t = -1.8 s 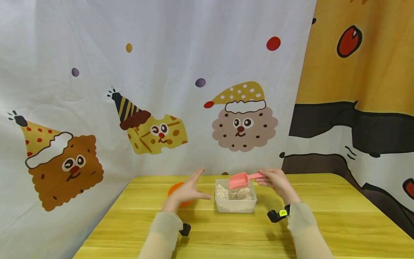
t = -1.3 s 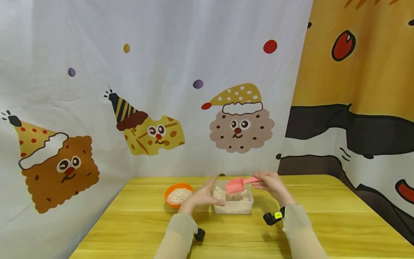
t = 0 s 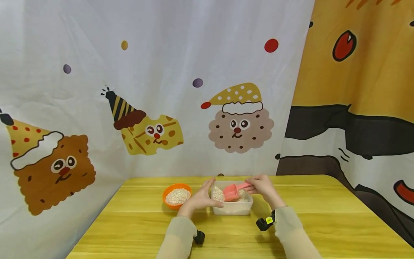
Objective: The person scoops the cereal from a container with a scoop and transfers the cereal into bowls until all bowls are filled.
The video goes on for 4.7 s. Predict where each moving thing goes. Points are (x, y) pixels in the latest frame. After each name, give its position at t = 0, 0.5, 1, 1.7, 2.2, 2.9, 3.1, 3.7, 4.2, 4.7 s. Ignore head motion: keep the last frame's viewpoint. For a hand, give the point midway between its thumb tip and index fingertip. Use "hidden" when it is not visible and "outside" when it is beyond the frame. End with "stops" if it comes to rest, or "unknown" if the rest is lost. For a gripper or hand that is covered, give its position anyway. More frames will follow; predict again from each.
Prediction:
pink plastic scoop: (234, 191) (229, 191) (229, 189) (233, 186) (235, 182) stops
left hand: (221, 190) (221, 190) (221, 190) (221, 190) (221, 190) (208, 181) (197, 179) (178, 185) (174, 192) (173, 195)
right hand: (247, 181) (240, 183) (243, 181) (249, 179) (252, 177) stops

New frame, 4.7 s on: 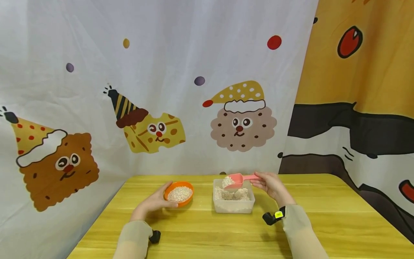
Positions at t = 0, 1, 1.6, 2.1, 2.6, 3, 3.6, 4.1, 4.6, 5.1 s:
pink plastic scoop: (238, 180) (236, 171) (227, 169) (216, 167) (205, 168) (197, 169) (191, 172) (187, 175) (185, 178) (184, 179)
right hand: (255, 174) (255, 166) (244, 162) (233, 161) (222, 161) (213, 162) (206, 164) (202, 166) (199, 168) (196, 168)

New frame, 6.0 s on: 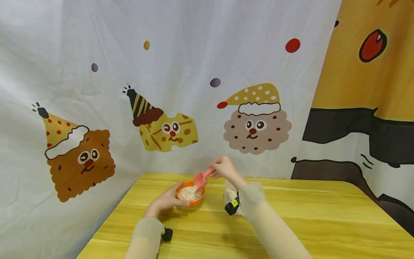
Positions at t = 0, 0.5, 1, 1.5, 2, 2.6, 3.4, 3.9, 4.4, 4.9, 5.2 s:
pink plastic scoop: (202, 178) (207, 177) (220, 171) (242, 174) (249, 181) (252, 183) (251, 184) (252, 186) (251, 189) (258, 184) (259, 184)
left hand: (187, 192) (187, 192) (187, 192) (188, 192) (187, 192) (187, 186) (224, 185) (234, 189) (233, 190) unknown
right hand: (210, 167) (217, 165) (234, 162) (258, 166) (265, 173) (270, 175) (269, 176) (270, 177) (267, 177) (269, 170) (267, 170)

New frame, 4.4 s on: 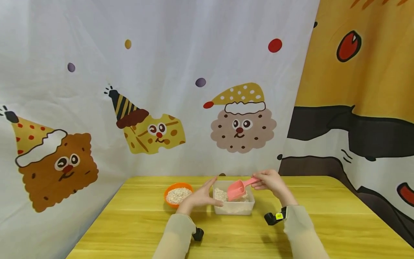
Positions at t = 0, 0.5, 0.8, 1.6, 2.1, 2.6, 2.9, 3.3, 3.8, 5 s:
pink plastic scoop: (239, 188) (245, 183) (246, 183) (245, 190) (243, 193) (236, 194) (234, 194) (235, 194) (238, 191) (243, 185)
right hand: (254, 176) (255, 168) (254, 168) (250, 177) (253, 183) (248, 186) (245, 187) (248, 185) (253, 183) (260, 178)

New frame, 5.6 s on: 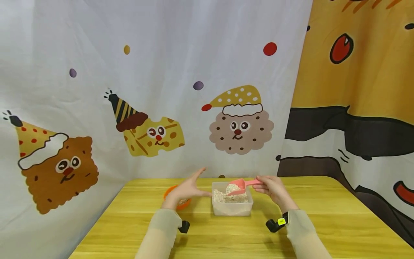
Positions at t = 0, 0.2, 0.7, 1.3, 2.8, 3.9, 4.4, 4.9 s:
pink plastic scoop: (241, 186) (241, 186) (240, 187) (241, 187) (223, 173) (198, 175) (191, 178) (186, 180)
left hand: (209, 181) (199, 180) (181, 187) (176, 195) unknown
right hand: (258, 178) (258, 179) (256, 179) (257, 179) (239, 165) (212, 166) (204, 168) (197, 168)

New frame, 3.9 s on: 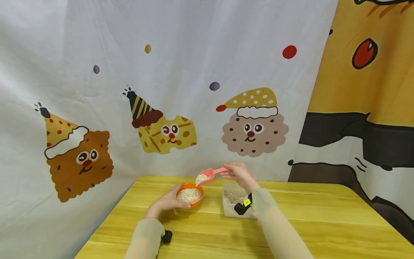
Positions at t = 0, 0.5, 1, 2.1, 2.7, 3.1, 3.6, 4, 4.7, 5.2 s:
pink plastic scoop: (210, 175) (202, 177) (198, 179) (199, 178) (205, 175) (223, 172) (244, 178) (251, 185) stops
right hand: (224, 166) (216, 168) (210, 168) (208, 165) (215, 162) (237, 162) (259, 169) (268, 177) (269, 178) (268, 180)

